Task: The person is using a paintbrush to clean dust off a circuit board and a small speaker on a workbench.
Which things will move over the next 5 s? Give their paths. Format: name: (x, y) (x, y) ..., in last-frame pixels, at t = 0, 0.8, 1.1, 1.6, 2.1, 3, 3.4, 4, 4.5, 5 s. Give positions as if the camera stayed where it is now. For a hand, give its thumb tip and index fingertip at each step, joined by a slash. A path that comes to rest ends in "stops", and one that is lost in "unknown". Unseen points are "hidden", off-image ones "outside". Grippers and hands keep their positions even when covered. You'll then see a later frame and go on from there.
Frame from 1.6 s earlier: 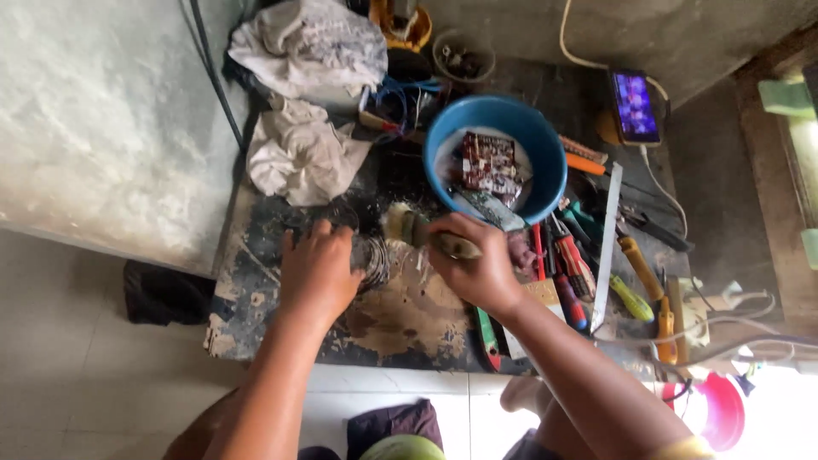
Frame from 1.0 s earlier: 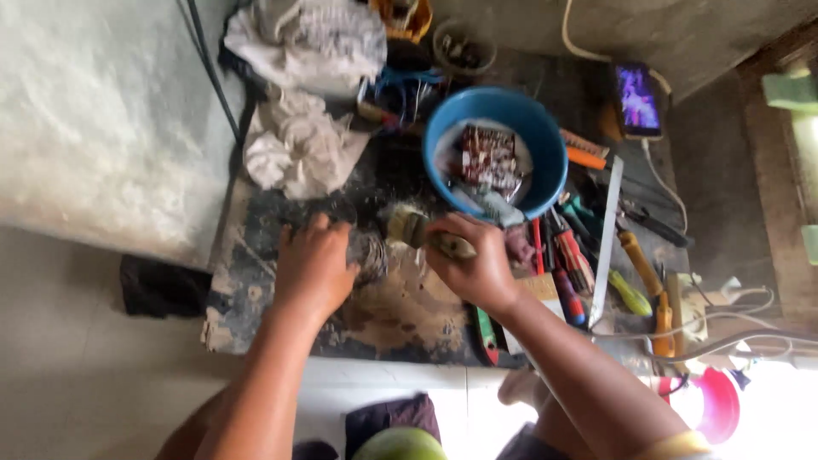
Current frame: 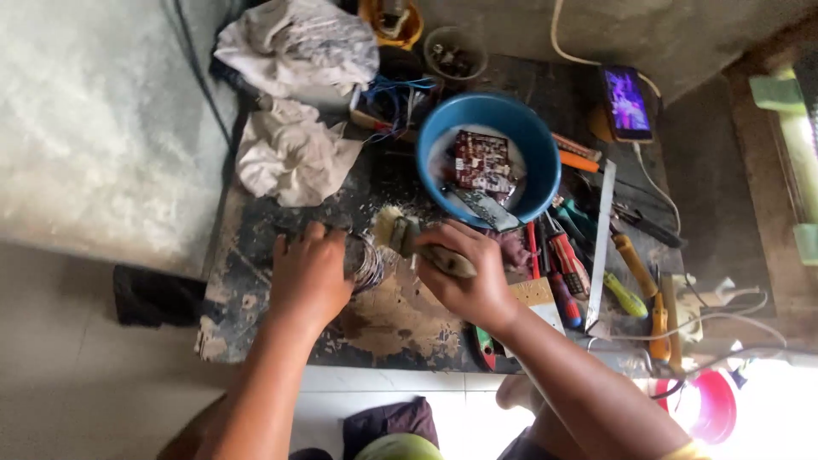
paintbrush with olive handle and pale bristles: (417, 243) (424, 235) (414, 244) (408, 257) (420, 237) (424, 236) (405, 256) (405, 258) (426, 233) (405, 257)
right hand: (419, 258)/(409, 244) (428, 253)/(419, 236) (419, 258)/(411, 244) (419, 272)/(406, 255) (428, 249)/(414, 234) (431, 251)/(422, 235) (415, 277)/(402, 262) (412, 272)/(398, 256) (431, 250)/(420, 230) (409, 274)/(400, 257)

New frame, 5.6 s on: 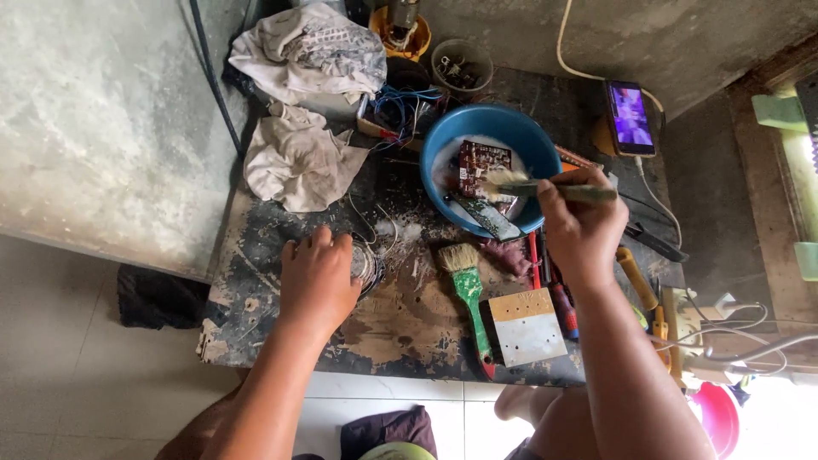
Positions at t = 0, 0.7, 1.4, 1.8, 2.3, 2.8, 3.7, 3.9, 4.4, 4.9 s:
paintbrush with olive handle and pale bristles: (541, 189) (537, 186) (543, 186) (545, 182) (562, 175) (548, 184) (552, 187) (549, 177) (523, 191) (525, 194)
right hand: (545, 185)/(550, 182) (542, 188)/(541, 180) (543, 187)/(547, 176) (547, 168)/(560, 180) (564, 174)/(578, 170) (545, 183)/(562, 179) (551, 202)/(550, 187) (542, 194)/(544, 179) (525, 195)/(522, 185) (533, 195)/(528, 188)

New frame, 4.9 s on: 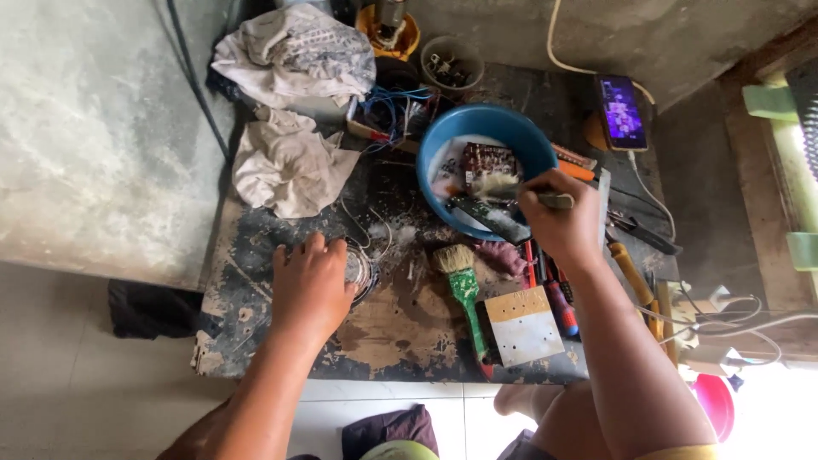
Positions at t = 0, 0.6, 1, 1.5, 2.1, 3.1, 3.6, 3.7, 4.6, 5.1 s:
paintbrush with olive handle and pale bristles: (519, 193) (520, 194) (590, 167) (539, 195) (393, 265) (418, 240) (424, 261) (413, 258) (409, 264) (430, 247)
left hand: (352, 286)/(338, 255) (352, 288)/(337, 257) (353, 286)/(338, 249) (355, 289)/(336, 255) (323, 296)/(315, 263) (356, 288)/(333, 251) (353, 298)/(346, 253) (353, 297)/(346, 250) (362, 293)/(340, 261) (360, 292)/(340, 256)
right hand: (527, 194)/(521, 187) (521, 200)/(520, 191) (589, 207)/(610, 195) (540, 191)/(539, 189) (408, 274)/(403, 254) (417, 258)/(413, 239) (422, 270)/(416, 255) (412, 274)/(408, 255) (408, 270)/(407, 256) (430, 255)/(431, 240)

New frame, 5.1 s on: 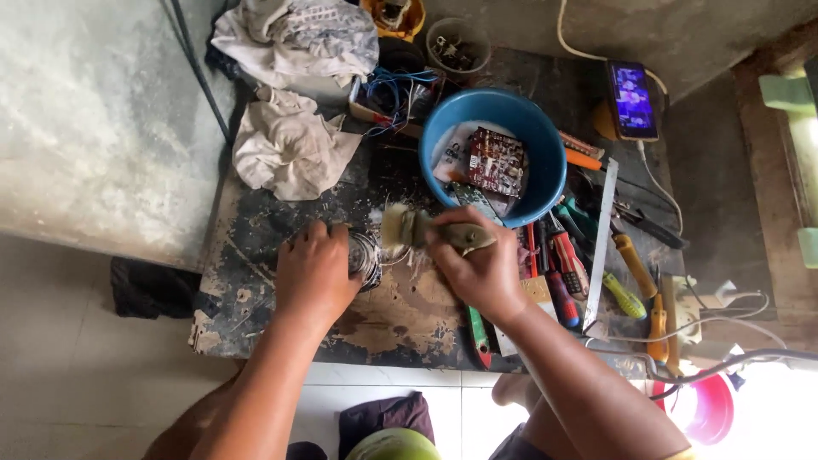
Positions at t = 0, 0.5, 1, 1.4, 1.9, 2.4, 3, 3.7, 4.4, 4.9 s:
paintbrush with olive handle and pale bristles: (431, 231) (420, 237) (409, 253) (421, 247) (412, 252) (423, 241) (419, 247) (412, 250) (405, 256) (418, 225)
right hand: (430, 240)/(432, 225) (413, 246)/(414, 232) (403, 260)/(403, 250) (410, 252)/(411, 237) (404, 269)/(400, 252) (415, 249)/(415, 238) (414, 256)/(413, 242) (409, 266)/(403, 249) (405, 271)/(392, 262) (419, 247)/(405, 233)

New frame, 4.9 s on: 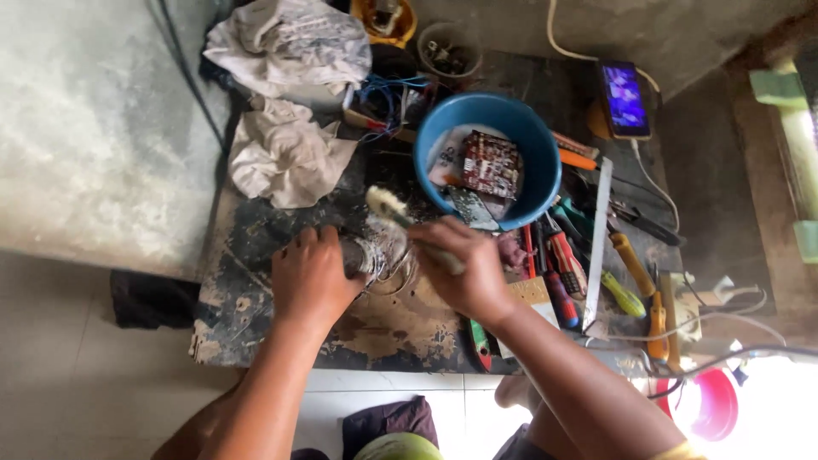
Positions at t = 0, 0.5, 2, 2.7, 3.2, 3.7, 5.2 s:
paintbrush with olive handle and pale bristles: (413, 229) (400, 254) (372, 294) (390, 318) (343, 257) (320, 215) (470, 237)
small round speaker with wires: (353, 259) (350, 260) (327, 266) (342, 271) (342, 271) (342, 271) (353, 257)
left hand: (363, 277)/(330, 249) (359, 283)/(332, 246) (296, 261)/(294, 238) unknown
right hand: (415, 250)/(400, 237) (405, 263)/(393, 256) (377, 330)/(379, 330) (400, 348)/(395, 352) (339, 268)/(333, 255) (317, 208)/(324, 217) (466, 248)/(468, 233)

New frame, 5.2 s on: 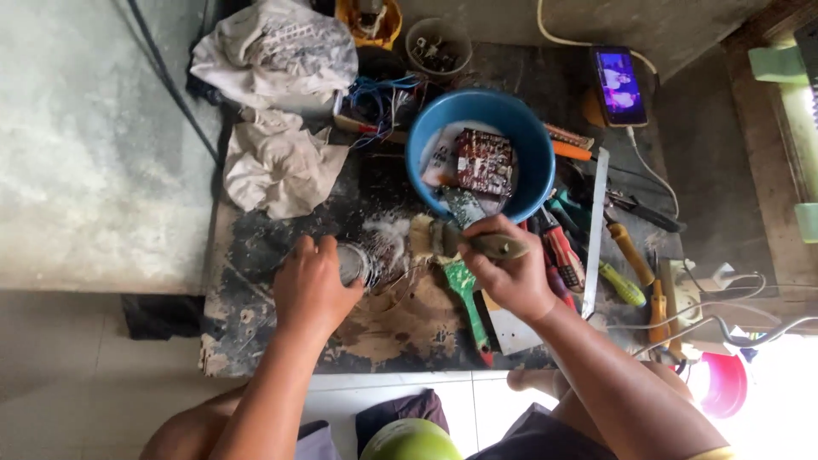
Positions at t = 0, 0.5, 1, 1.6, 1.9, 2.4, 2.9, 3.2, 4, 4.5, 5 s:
paintbrush with olive handle and pale bristles: (460, 240) (451, 253) (459, 245) (445, 286) (430, 293) (410, 286) (419, 280) (409, 285) (414, 303) (403, 292) (412, 283)
small round speaker with wires: (349, 264) (349, 267) (358, 263) (366, 270) (349, 265) (334, 272) (328, 268) (323, 268) (334, 270) (326, 272) (327, 271)
left hand: (360, 286)/(332, 255) (358, 293)/(338, 250) (353, 302)/(344, 266) (367, 306)/(362, 277) (360, 300)/(342, 271) (352, 302)/(324, 273) (347, 299)/(311, 271) (342, 296)/(306, 270) (350, 295)/(306, 278) (348, 296)/(305, 279) (350, 293)/(307, 273)
right hand: (457, 251)/(458, 236) (443, 253)/(443, 242) (453, 251)/(466, 237) (433, 286)/(440, 284) (422, 294)/(434, 289) (408, 306)/(415, 297) (413, 298)/(421, 288) (409, 303)/(415, 296) (407, 310)/(411, 303) (402, 311)/(411, 304) (418, 300)/(424, 293)

